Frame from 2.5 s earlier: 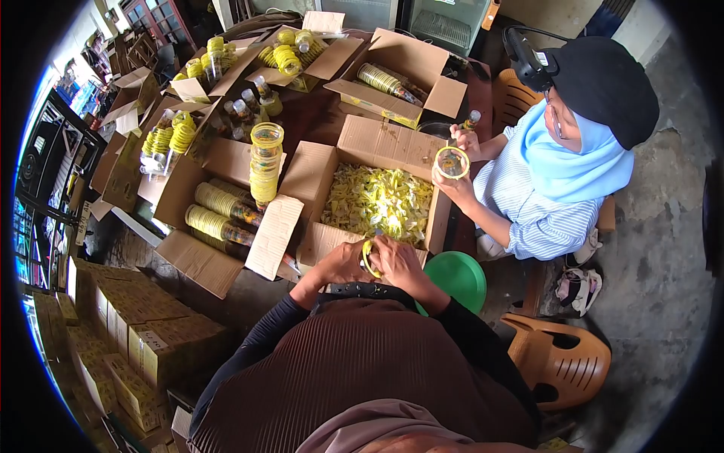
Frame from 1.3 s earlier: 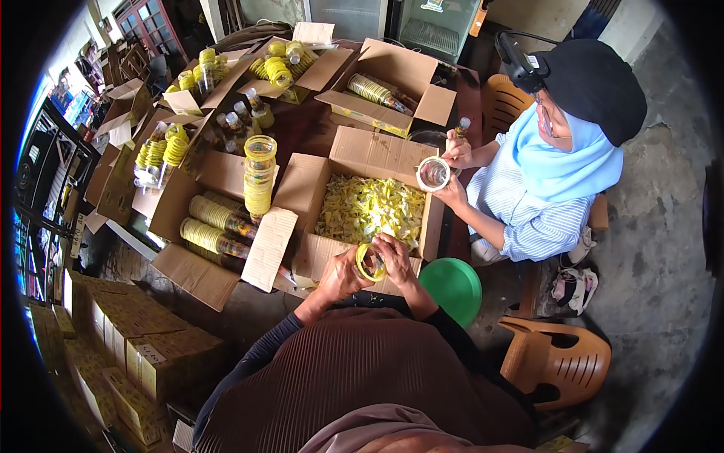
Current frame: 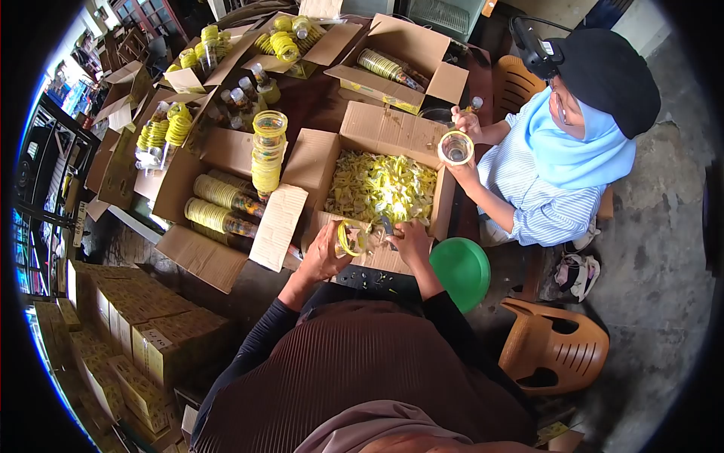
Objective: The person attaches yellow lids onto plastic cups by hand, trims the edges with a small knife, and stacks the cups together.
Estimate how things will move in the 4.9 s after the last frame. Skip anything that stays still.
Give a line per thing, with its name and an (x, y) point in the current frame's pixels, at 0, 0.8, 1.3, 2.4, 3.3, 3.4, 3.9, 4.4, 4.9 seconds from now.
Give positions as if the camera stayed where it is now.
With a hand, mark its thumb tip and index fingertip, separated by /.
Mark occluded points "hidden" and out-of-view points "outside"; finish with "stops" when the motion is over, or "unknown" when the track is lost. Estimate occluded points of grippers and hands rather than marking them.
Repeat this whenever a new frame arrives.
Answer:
clear plastic cup with yellow rim: (350, 239) (350, 204) (356, 205) stops
small knife: (388, 226) (375, 222) (369, 225) (367, 221) (366, 216) stops
left hand: (351, 252)/(340, 219) (349, 214)/(347, 186) (354, 214)/(356, 186) (350, 221)/(357, 201) (351, 222)/(355, 199) (351, 221)/(356, 200) (347, 229)/(355, 201) (341, 230)/(352, 196) (346, 224)/(352, 195)
right hand: (390, 235)/(399, 224) (384, 227)/(385, 220) (377, 231)/(375, 223) (376, 229)/(376, 222) (372, 230)/(371, 224) (371, 230)/(370, 223) (370, 221)/(372, 216) (368, 228)/(368, 222) (370, 220)/(373, 216)

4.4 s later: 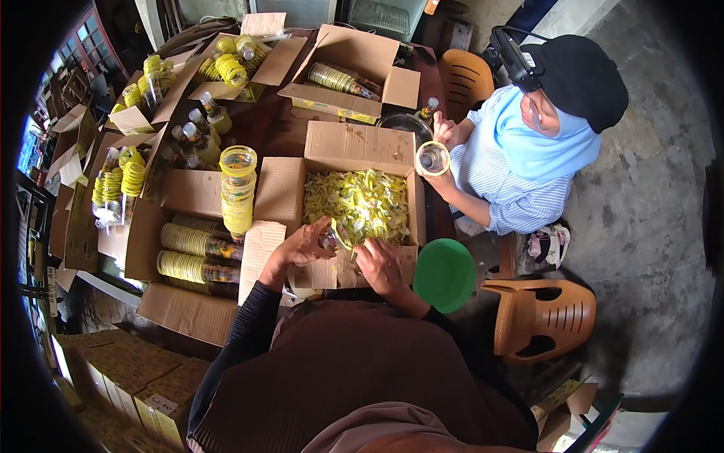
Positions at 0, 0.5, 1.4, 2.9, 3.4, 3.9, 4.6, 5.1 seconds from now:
left hand: (327, 258)/(333, 222) (333, 251)/(331, 220) (331, 247)/(331, 213) (343, 248)/(332, 218) (339, 244)/(331, 211) (343, 247)/(333, 218) (339, 245)/(327, 212) (344, 252)/(336, 219)
right hand: (358, 252)/(357, 247) (358, 244)/(360, 239) (362, 247)/(360, 242) (359, 245)/(362, 244) (372, 240)/(374, 234) (364, 250)/(363, 245) stops

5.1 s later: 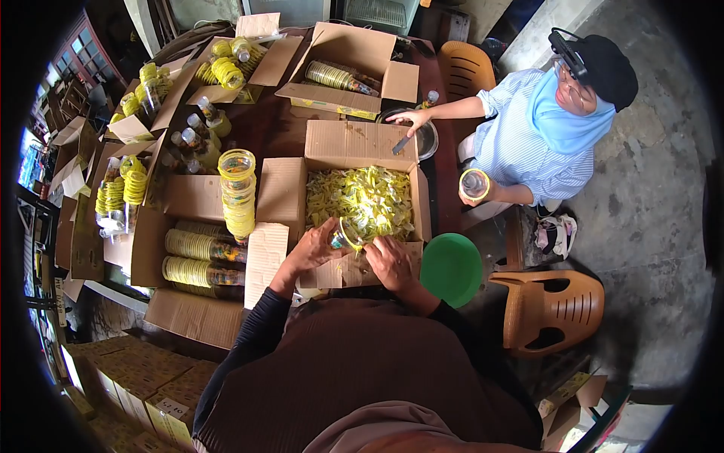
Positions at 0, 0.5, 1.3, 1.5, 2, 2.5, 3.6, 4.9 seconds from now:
clear plastic cup with yellow rim: (345, 236) (346, 236) (336, 237) (333, 241) (334, 230) (343, 230) (350, 239) (353, 251)
small knife: hidden hidden (354, 246) (362, 240) (380, 224) (365, 242) (366, 239) (382, 244)
left hand: (349, 251)/(340, 218) (347, 251)/(341, 223) (340, 253)/(340, 227) (339, 250)/(339, 236) (344, 250)/(331, 219) (346, 245)/(332, 216) (353, 252)/(346, 226) (356, 266)/(343, 235)
right hand: (369, 248)/(369, 245) (374, 248)/(372, 243) (362, 246)/(366, 245) (361, 246)/(365, 245) (379, 233)/(382, 229) (374, 242)/(374, 235) (378, 245)/(375, 239) (389, 253)/(392, 247)

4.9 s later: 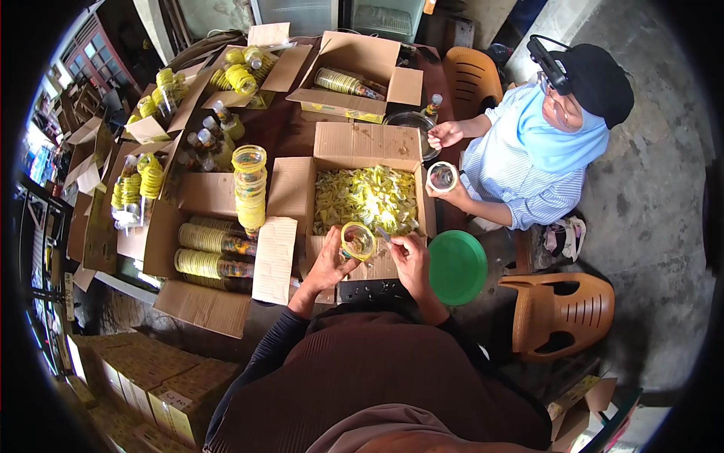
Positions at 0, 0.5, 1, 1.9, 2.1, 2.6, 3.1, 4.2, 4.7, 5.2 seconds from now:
clear plastic cup with yellow rim: (356, 242) (346, 247) (357, 242) (354, 227) (352, 228) (362, 232) (376, 235) (363, 236) (376, 237) (372, 233)
small knife: (385, 236) (378, 240) (380, 246) (379, 230) (380, 219) (382, 232) (389, 233) (384, 229) hidden hidden
left hand: (359, 257)/(347, 226) (363, 256)/(337, 232) (362, 250)/(347, 218) (368, 232)/(344, 212) (367, 230)/(334, 214) (373, 238)/(368, 234) (383, 242)/(382, 238) (377, 240)/(371, 240) (388, 244)/(383, 244) (383, 242)/(379, 239)
right hand: (392, 244)/(394, 238) (385, 248)/(388, 241) (392, 251)/(390, 244) (385, 231)/(386, 227) (385, 225)/(390, 219) (388, 233)/(389, 227) (393, 232)/(395, 227) (389, 240)/(390, 234) stops

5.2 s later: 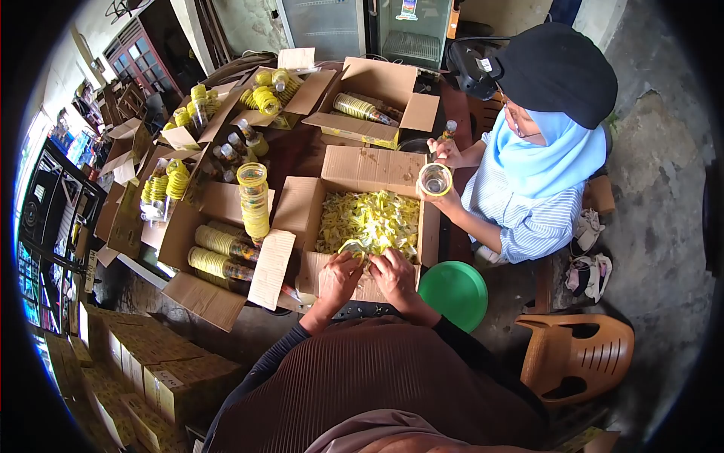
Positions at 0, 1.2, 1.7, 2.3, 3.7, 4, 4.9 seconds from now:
small knife: hidden (366, 256) (369, 252) (373, 249) hidden (384, 242) (374, 262)
right hand: (372, 261)/(373, 256) (374, 262)/(376, 259) (374, 261)/(374, 256) (381, 256)/(383, 251) (377, 262)/(378, 256) (387, 251)/(391, 247) (382, 262)/(385, 258)

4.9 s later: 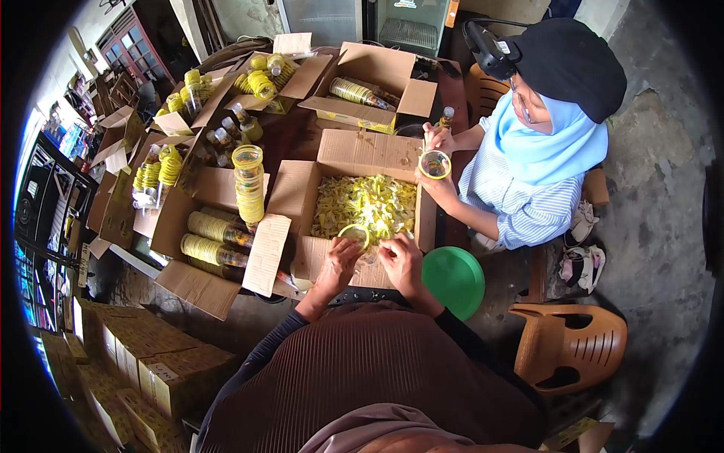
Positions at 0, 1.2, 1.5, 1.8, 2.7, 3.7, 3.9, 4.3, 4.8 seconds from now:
left hand: (360, 251)/(362, 245) (360, 251)/(363, 245) (360, 251)/(362, 246) (364, 259)/(367, 252) (359, 252)/(361, 243) (361, 253)/(362, 244) (360, 254)/(362, 245) (364, 260)/(365, 246) (358, 260)/(346, 231)

